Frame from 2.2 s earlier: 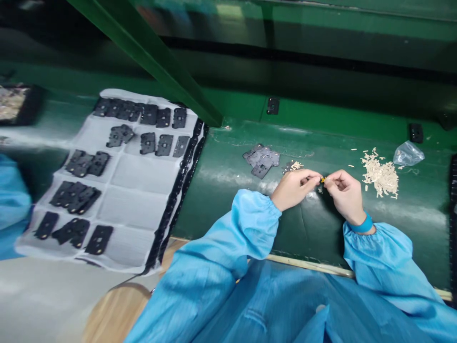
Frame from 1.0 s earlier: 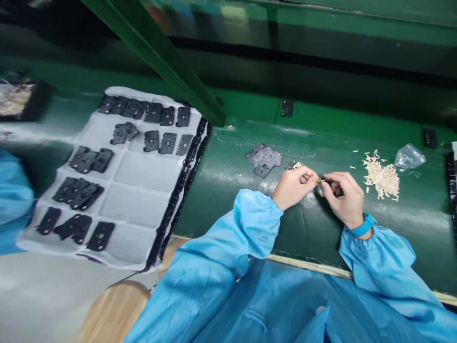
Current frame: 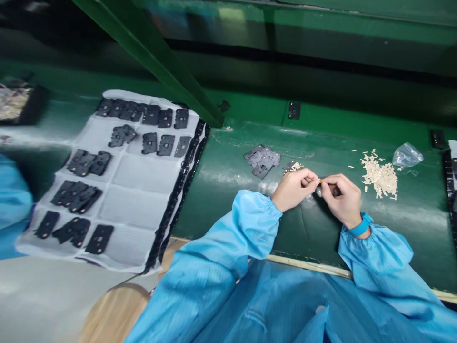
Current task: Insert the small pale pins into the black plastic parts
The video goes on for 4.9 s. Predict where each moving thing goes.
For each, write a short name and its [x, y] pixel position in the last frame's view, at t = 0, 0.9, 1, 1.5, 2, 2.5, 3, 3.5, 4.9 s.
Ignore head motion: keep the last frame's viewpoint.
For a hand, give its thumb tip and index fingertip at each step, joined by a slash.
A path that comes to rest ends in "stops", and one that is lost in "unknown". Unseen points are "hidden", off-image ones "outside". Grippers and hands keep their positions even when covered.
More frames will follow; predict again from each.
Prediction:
small black piece with yellow tip: [320, 181] [318, 188] [318, 192] [317, 193] [321, 188] [324, 183] [327, 180] hidden hidden
left hand: [318, 182]/[316, 184] [316, 186]/[314, 181] [317, 192]/[315, 183] [320, 203]/[316, 187] [314, 186]/[310, 178] [257, 171]/[259, 164] [322, 169]/[310, 168] [319, 173]/[306, 173] [317, 172]/[307, 174]
right hand: [323, 183]/[321, 186] [367, 162]/[363, 160] [357, 165]/[354, 167] [321, 202]/[322, 208] [328, 192]/[329, 198] [329, 182]/[328, 188] [328, 180]/[330, 182] [323, 185]/[326, 188] [322, 185]/[325, 188]

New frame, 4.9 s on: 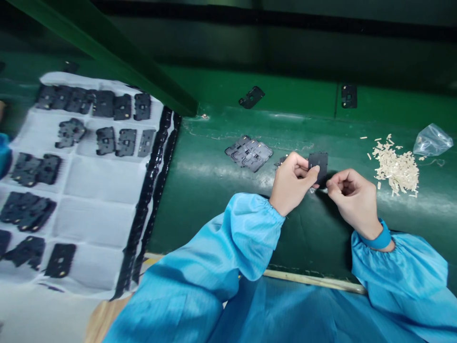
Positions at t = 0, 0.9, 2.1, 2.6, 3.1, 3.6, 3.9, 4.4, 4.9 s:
black plastic plate: [318, 168] [317, 168] [314, 170] [313, 173] stops
left hand: [320, 168]/[307, 171] [322, 169]/[308, 171] [326, 170]/[305, 174] [325, 171]/[306, 175] [325, 175]/[317, 155] [324, 174]/[313, 159] [326, 176]/[315, 162] [325, 175]/[312, 164] [323, 171]/[309, 162]
right hand: [327, 184]/[331, 187] [329, 183]/[331, 186] [330, 182]/[334, 189] [333, 183]/[335, 192] [346, 171]/[344, 181] [342, 176]/[342, 172] [342, 177]/[341, 178] [339, 183]/[341, 185] [331, 190]/[336, 176]

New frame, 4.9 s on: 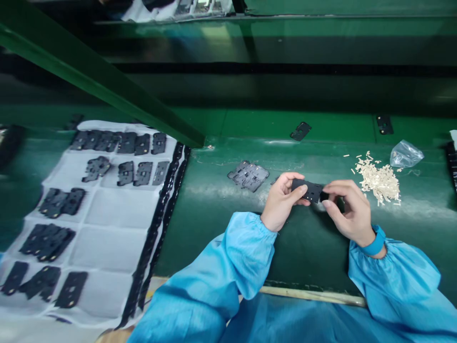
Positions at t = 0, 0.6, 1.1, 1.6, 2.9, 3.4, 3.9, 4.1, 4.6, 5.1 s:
black plastic plate: [308, 191] [308, 190] [309, 192] [309, 192] [314, 111] stops
left hand: [311, 187]/[301, 179] [312, 188]/[301, 182] [312, 190]/[304, 182] [313, 189]/[305, 184] [280, 166]/[284, 167] [300, 188]/[303, 183] [303, 186]/[300, 187] [300, 187]/[299, 184] [306, 186]/[303, 188] [309, 191]/[310, 193]
right hand: [321, 203]/[322, 191] [316, 203]/[321, 185] [319, 199]/[317, 179] [323, 192]/[319, 191] [304, 191]/[307, 192] [313, 193]/[314, 195] [317, 191]/[317, 194] [316, 191]/[316, 193] [313, 194]/[312, 193] [313, 195]/[314, 199]

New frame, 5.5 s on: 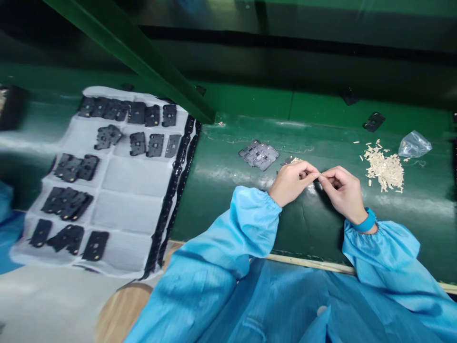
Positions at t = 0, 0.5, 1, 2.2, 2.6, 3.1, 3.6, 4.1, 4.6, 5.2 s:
small black piece with yellow tip: [319, 175] [321, 174] [320, 175] [323, 175] [323, 175] [328, 173] [323, 176] [320, 175] [321, 176] [322, 186]
left hand: [316, 175]/[316, 176] [317, 173]/[320, 176] [315, 173]/[316, 176] [319, 176]/[322, 176] [319, 176]/[322, 177] [314, 169]/[316, 174] [322, 176]/[319, 178] [318, 176]/[316, 177] [319, 175]/[317, 174] [324, 195]/[319, 182]
right hand: [320, 178]/[320, 182] [322, 177]/[321, 179] [321, 178]/[320, 181] [323, 177]/[323, 179] [323, 178]/[323, 179] [331, 175]/[331, 176] [326, 177]/[326, 181] [323, 180]/[322, 178] [365, 160]/[362, 166] [323, 193]/[325, 201]

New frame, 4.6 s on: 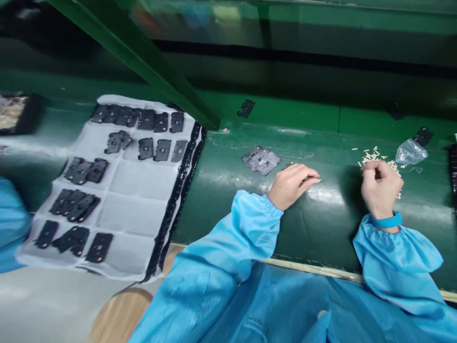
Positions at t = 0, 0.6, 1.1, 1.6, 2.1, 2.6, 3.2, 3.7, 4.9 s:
black plastic plate: hidden hidden [272, 161] [266, 163] [268, 161] [319, 173] stops
small black piece with yellow tip: [321, 181] [321, 191] [321, 190] [321, 190] [322, 190] [327, 183] [320, 188] hidden hidden
left hand: [319, 181]/[316, 180] [323, 200]/[319, 187] [280, 167]/[277, 156] [263, 169]/[264, 158] [260, 161]/[262, 157] [317, 171]/[308, 171] [314, 174]/[304, 174] stops
right hand: [363, 166]/[360, 172] [322, 198]/[324, 206] [323, 185]/[325, 190] [324, 185]/[325, 190] [324, 186]/[325, 189] [327, 183]/[330, 186] [322, 187]/[324, 188] stops

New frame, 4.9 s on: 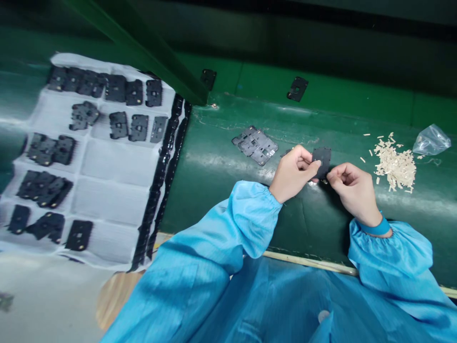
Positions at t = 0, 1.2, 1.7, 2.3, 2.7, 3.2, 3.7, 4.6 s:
black plastic plate: [321, 162] [321, 162] [318, 160] [319, 161] [321, 164] [326, 168] [320, 167] [321, 172]
left hand: [322, 164]/[309, 163] [322, 164]/[309, 163] [323, 160]/[305, 162] [327, 159]/[304, 163] [328, 161]/[306, 165] [333, 167]/[312, 167] stops
right hand: [325, 176]/[330, 180] [327, 175]/[330, 179] [331, 171]/[328, 176] [333, 172]/[333, 177] [333, 172]/[334, 180] [337, 170]/[335, 182] [350, 165]/[349, 166] [341, 173]/[340, 175]

